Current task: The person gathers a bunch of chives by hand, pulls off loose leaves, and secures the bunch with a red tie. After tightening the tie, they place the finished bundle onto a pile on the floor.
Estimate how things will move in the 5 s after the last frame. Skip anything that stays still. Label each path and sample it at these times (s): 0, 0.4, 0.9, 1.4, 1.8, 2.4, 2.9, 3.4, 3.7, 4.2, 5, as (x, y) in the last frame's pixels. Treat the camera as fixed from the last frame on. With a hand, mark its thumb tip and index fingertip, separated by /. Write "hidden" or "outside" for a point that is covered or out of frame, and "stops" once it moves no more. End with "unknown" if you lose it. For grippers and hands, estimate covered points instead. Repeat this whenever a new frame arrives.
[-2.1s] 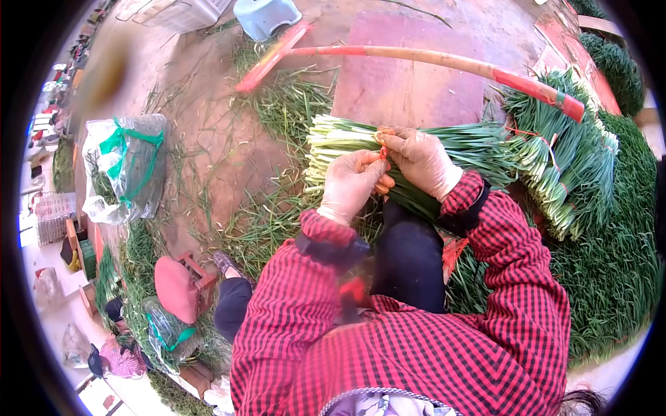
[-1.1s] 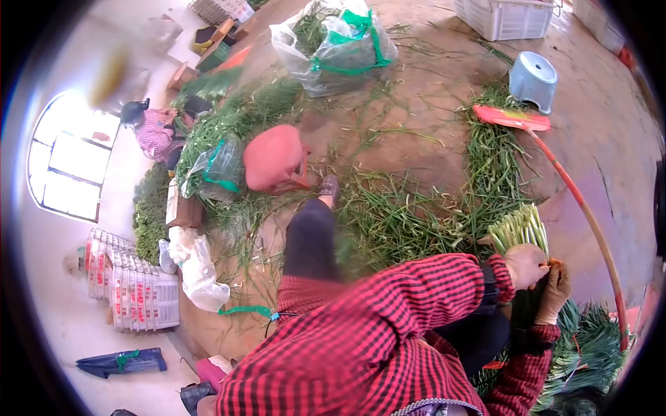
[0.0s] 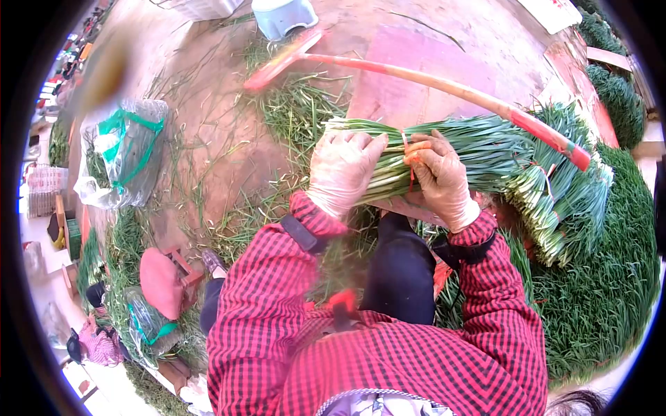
bunch of green chives: (421, 156) (416, 157) (407, 164) (408, 164) (415, 157) (509, 191) (438, 131) (410, 114) (429, 138) (355, 112) (430, 129)
red plastic tie: (408, 154) (408, 152) (408, 160) (400, 174) (399, 154) (489, 193) (385, 163) (359, 138) (377, 155) (313, 181) (408, 152)
red long-handled broom: (416, 76) (416, 76) (416, 76) (416, 76) (416, 76) (416, 76) (416, 76) (416, 76) (416, 76) (429, 88) (411, 25)
left hand: (373, 155)/(380, 143) (374, 151)/(373, 148) (351, 166)/(351, 162) (399, 202)/(396, 129) (390, 196)/(375, 131) (433, 258)/(447, 173) (402, 204)/(388, 138) (347, 180)/(319, 124) (362, 184)/(345, 140) (331, 214)/(305, 166) (384, 189)/(375, 131)
right hand: (419, 165)/(414, 160) (419, 157)/(418, 160) (418, 157)/(411, 158) (410, 177)/(407, 178) (418, 129)/(410, 136) (445, 243)/(457, 198) (388, 181)/(401, 149) (344, 198)/(342, 175) (398, 228)/(392, 227) (465, 113)/(467, 91) (439, 167)/(432, 155)

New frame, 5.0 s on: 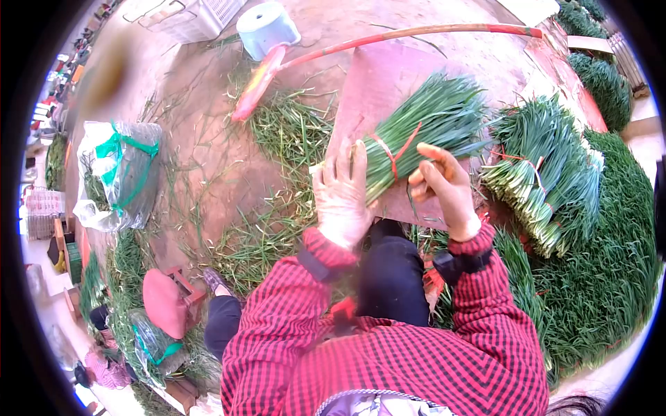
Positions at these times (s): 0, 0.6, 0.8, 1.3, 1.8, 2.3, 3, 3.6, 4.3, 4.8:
bunch of green chives: (411, 135) (417, 156) (420, 157) (420, 153) (412, 132) (412, 118) (155, 296) (171, 373) (178, 386) (181, 388)
red plastic tie: (392, 159) (412, 177) (411, 176) (412, 177) (394, 153) (318, 215) (194, 321) (181, 372) (186, 384) (197, 388)
left hand: (373, 197)/(359, 142) (382, 181)/(379, 161) (384, 180)/(380, 171) (395, 213)/(375, 139) (398, 198)/(374, 155) (391, 200)/(362, 145) (183, 322)/(223, 290) (167, 384)/(160, 361) (171, 397)/(164, 375) (173, 398)/(169, 375)
right hand: (422, 171)/(416, 160) (418, 190)/(412, 203) (416, 188)/(412, 201) (417, 190)/(416, 206) (397, 171)/(386, 177) (377, 225)/(387, 159) (257, 376)/(237, 317) (231, 413)/(224, 409) (294, 384)/(293, 379) (251, 404)/(250, 404)

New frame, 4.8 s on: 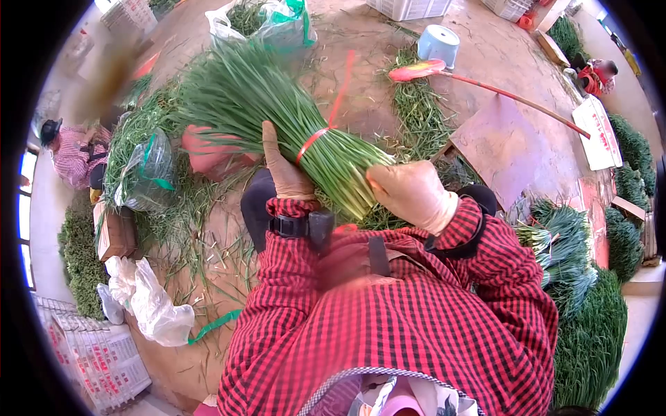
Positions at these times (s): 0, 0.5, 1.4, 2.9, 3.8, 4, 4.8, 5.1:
bunch of green chives: (289, 127) (290, 127) (345, 139) (283, 147) (305, 139) (304, 142) (347, 134) (359, 135)
red plastic tie: (313, 139) (313, 138) (355, 149) (308, 165) (341, 174) (342, 176) (354, 203) (362, 207)
left hand: (261, 126)/(290, 109) (263, 124)/(287, 110) (311, 125)/(361, 120) (259, 144)/(280, 129) (281, 137)/(303, 123) (284, 139)/(305, 126) (321, 139)/(323, 127) (326, 143)/(340, 134)
right hand: (375, 182)/(378, 179) (384, 187)/(371, 167) (376, 160)/(359, 155) (409, 184)/(405, 167) (361, 175)/(361, 172) (361, 174)/(363, 171) (391, 101)/(390, 92) (430, 118)/(423, 118)

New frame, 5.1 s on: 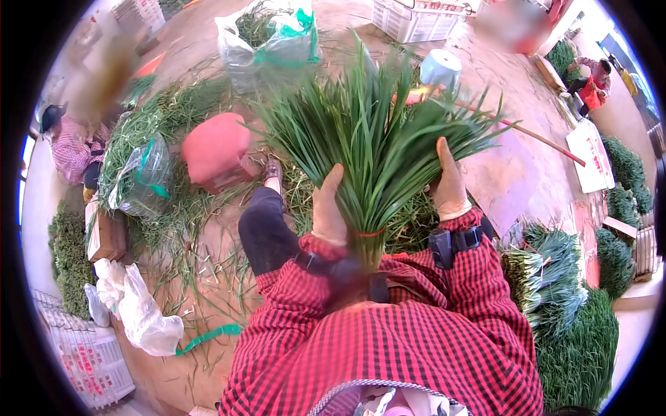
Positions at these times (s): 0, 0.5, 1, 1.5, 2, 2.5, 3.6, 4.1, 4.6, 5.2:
bunch of green chives: (369, 161) (367, 150) (366, 162) (369, 170) (369, 171) (358, 167) (393, 137) (376, 161) stops
red plastic tie: (368, 233) (367, 236) (359, 243) (364, 242) (367, 243) (355, 233) hidden (362, 227) (369, 225) (371, 230)
left hand: (338, 169)/(352, 160) (358, 176)/(357, 162) (352, 177)/(353, 166) (356, 172)/(363, 164) (357, 175)/(363, 167) (330, 164)/(340, 164) (371, 161)/(362, 143) (337, 163)/(343, 162) (347, 161)/(353, 156) (356, 168)/(354, 162)
right hand: (438, 148)/(431, 146) (388, 134)/(388, 106) (453, 106)/(450, 101) (393, 141)/(381, 119) (378, 160)/(387, 151) (474, 139)/(473, 128) (403, 163)/(405, 146) (456, 162)/(455, 154) (414, 152)/(415, 153) (407, 154)/(408, 141)

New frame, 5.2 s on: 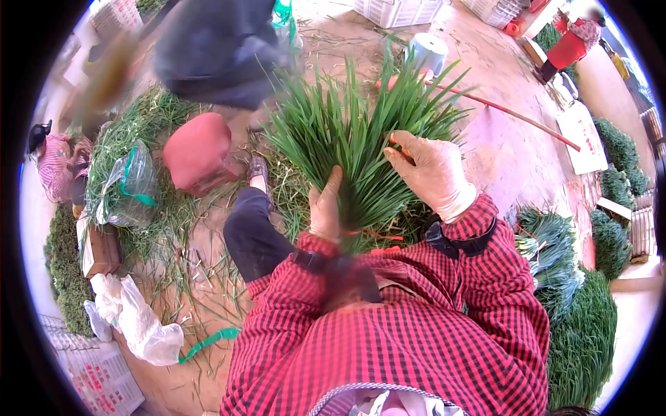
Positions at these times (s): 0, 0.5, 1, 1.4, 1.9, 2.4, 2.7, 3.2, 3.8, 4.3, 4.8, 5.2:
bunch of green chives: (359, 161) (359, 162) (410, 155) (417, 154) (363, 164) (359, 164) (359, 171) (355, 163) (349, 157) (357, 165) stops
left hand: (337, 168)/(335, 160) (332, 164)/(334, 156) (413, 194)/(391, 161) (382, 177)/(369, 149) (319, 151)/(326, 151) (317, 154)/(328, 157) (338, 162)/(339, 155) (334, 161)/(332, 156) (330, 164)/(330, 154) (329, 167)/(326, 157) stops
right hand: (390, 152)/(392, 136) (457, 151)/(452, 150) (373, 207)/(382, 176) (392, 203)/(390, 180) (415, 181)/(415, 169) (471, 151)/(475, 137) (372, 163)/(377, 148) (371, 187)/(382, 172) (357, 179)/(372, 175) (391, 155)/(397, 143) (429, 178)/(417, 172) (398, 169)/(396, 152)

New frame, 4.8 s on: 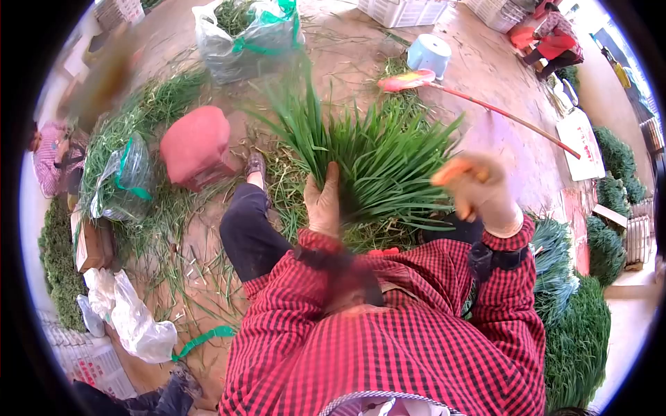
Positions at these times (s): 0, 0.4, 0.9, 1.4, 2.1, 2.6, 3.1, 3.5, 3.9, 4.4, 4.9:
bunch of green chives: (364, 166) (365, 168) (355, 166) (374, 145) (364, 164) (356, 158) (412, 159) (397, 148) (354, 147) stops
red plastic tie: hidden hidden hidden (370, 219) (363, 234) (353, 230) (351, 199) (356, 232) (338, 230) hidden hidden
left hand: (332, 167)/(333, 159) (337, 165)/(335, 158) (322, 167)/(320, 158) (369, 164)/(357, 148) (352, 175)/(347, 163) (350, 177)/(340, 162) (410, 204)/(396, 165) (380, 175)/(374, 154) (329, 153)/(333, 148) (328, 160)/(330, 155) (333, 167)/(332, 156)
right hand: (443, 181)/(430, 174) (409, 170)/(408, 152) (413, 236)/(405, 235) (387, 178)/(390, 162) (392, 207)/(414, 218) (409, 170)/(407, 186) (388, 196)/(383, 173) (383, 217)/(377, 187) (409, 203)/(406, 205) (417, 165)/(414, 165) (433, 138)/(433, 112)

